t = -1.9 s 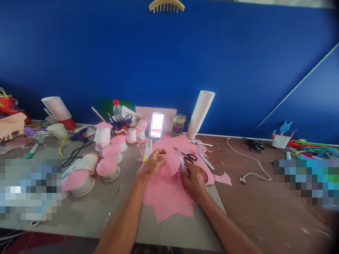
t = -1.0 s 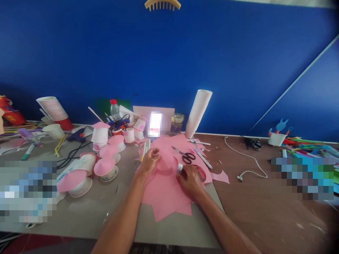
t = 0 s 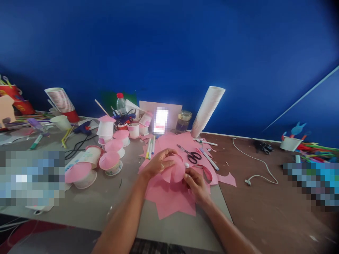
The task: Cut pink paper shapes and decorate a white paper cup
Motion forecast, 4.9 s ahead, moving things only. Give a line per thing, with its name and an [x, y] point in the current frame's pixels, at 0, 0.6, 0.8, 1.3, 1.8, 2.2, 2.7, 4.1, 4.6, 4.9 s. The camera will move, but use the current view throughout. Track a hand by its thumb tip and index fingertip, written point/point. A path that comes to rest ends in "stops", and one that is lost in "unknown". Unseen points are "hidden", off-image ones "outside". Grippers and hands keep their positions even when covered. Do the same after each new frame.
pink paper circle cone: [174, 169] [183, 162] [184, 162] [184, 162] [184, 163] [183, 164] [182, 166] [184, 165] [183, 164] [181, 164]
left hand: [175, 162]/[177, 153] [176, 161]/[172, 162] [178, 162]/[174, 162] [177, 160]/[173, 161] [179, 161]/[174, 162] [177, 157]/[170, 164] [177, 161]/[178, 156] [185, 168]/[180, 163] [188, 169]/[184, 171] [187, 168]/[186, 168]
right hand: [184, 173]/[184, 178] [192, 172]/[193, 177] [192, 172]/[193, 178] [193, 170]/[194, 177] [192, 171]/[196, 182] [190, 173]/[197, 184] [187, 173]/[192, 182] [191, 167]/[190, 174] [190, 168]/[191, 176] [186, 170]/[188, 174]

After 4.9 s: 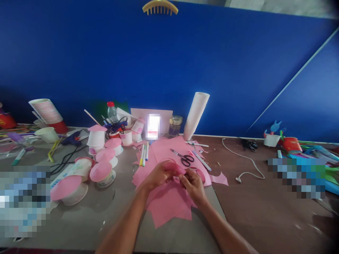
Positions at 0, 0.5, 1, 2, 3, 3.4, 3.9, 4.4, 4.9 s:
pink paper circle cone: [175, 169] [181, 167] [177, 165] [179, 168] [179, 169] [181, 168] [158, 153] [149, 152] [144, 156]
left hand: [180, 173]/[180, 173] [180, 174]/[177, 176] [178, 171]/[172, 176] [181, 174]/[175, 177] [181, 175]/[177, 177] [179, 174]/[177, 175] [164, 159]/[163, 165] [155, 158]/[152, 165] [152, 161]/[148, 168]
right hand: [180, 174]/[181, 179] [182, 171]/[184, 177] [186, 171]/[186, 174] [181, 171]/[183, 182] [180, 172]/[184, 185] [183, 170]/[185, 182] [186, 173]/[181, 170] [189, 174]/[184, 171] [158, 157]/[157, 150]

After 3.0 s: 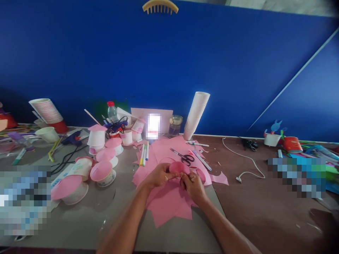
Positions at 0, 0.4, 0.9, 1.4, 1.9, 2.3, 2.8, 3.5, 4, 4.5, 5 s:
pink paper circle cone: [179, 169] [181, 168] [159, 153] [150, 151] [146, 155] [154, 157] [153, 158] [151, 158] stops
left hand: [181, 175]/[178, 177] [179, 173]/[177, 174] [164, 158]/[163, 165] [155, 158]/[152, 165] [152, 160]/[149, 168] [155, 159]/[152, 167] [144, 154]/[145, 153] [145, 152]/[144, 147] [142, 151]/[139, 147] [143, 151]/[140, 147] [144, 151]/[141, 147]
right hand: [180, 171]/[184, 185] [183, 169]/[185, 182] [186, 173]/[181, 170] [189, 173]/[184, 170] [158, 156]/[157, 150] [157, 155]/[161, 146] [157, 157]/[161, 149] [153, 161]/[154, 154] [158, 159]/[158, 151] [157, 158]/[156, 155] [154, 159]/[155, 161]

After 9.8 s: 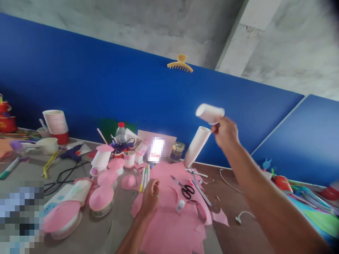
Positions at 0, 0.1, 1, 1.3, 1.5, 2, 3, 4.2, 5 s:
glue stick: [180, 206] [180, 206] [180, 206] [179, 205] [179, 199] [178, 163] hidden [156, 165] [156, 165]
white paper cup: hidden [185, 154] [155, 179] [159, 181] [162, 183] [169, 190] [165, 187] [174, 188] [173, 199]
left hand: [158, 186]/[160, 183] [164, 187]/[161, 176] [161, 181]/[156, 176] [164, 185]/[158, 176] [166, 188]/[160, 179] [171, 199]/[169, 187] [170, 196]/[166, 183] [171, 194]/[164, 185] [171, 206]/[168, 193]

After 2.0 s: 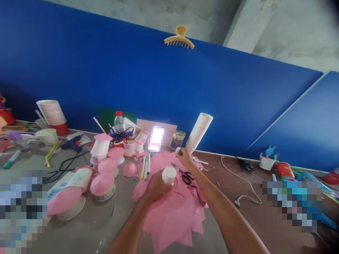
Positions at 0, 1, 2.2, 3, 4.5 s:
glue stick: [178, 151] hidden [157, 154] stops
white paper cup: [168, 176] [165, 173] [171, 174] [170, 184] [168, 187]
left hand: [171, 185]/[169, 174] [170, 182]/[166, 170] [171, 180]/[164, 172] [171, 191]/[168, 179] [166, 190]/[164, 174]
right hand: [176, 154]/[177, 153] [171, 155]/[172, 149] [178, 181]/[180, 170] [172, 187]/[175, 173] [179, 182]/[175, 179]

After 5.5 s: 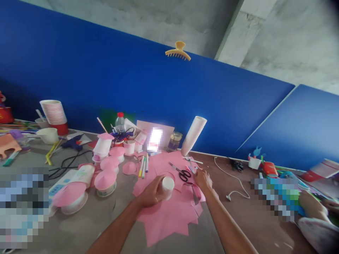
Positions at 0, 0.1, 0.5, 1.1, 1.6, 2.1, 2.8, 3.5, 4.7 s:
white paper cup: [167, 188] [167, 187] [166, 190] [166, 190] [166, 190] [166, 190] [166, 190] [166, 190] [166, 175]
white marker with blue end: [194, 169] [193, 169] [182, 164] [169, 182] [167, 179] [169, 180] [210, 184] [194, 183] [175, 190]
pale blue marker cap: hidden hidden hidden [160, 178] [160, 177] [162, 178] [119, 182] [156, 177] hidden
left hand: [162, 196]/[167, 177] [162, 195]/[167, 176] [158, 175]/[160, 168] [164, 179]/[164, 177] [161, 176]/[162, 175] [161, 177]/[163, 178] [124, 177]/[127, 182] [163, 196]/[163, 177] [166, 175]/[169, 171]
right hand: [196, 172]/[195, 173] [196, 173]/[195, 174] [185, 168]/[182, 168] [169, 182]/[171, 186] [169, 180]/[170, 187] [172, 181]/[175, 191] [214, 184]/[210, 192] [188, 185]/[188, 175] [172, 185]/[171, 176]

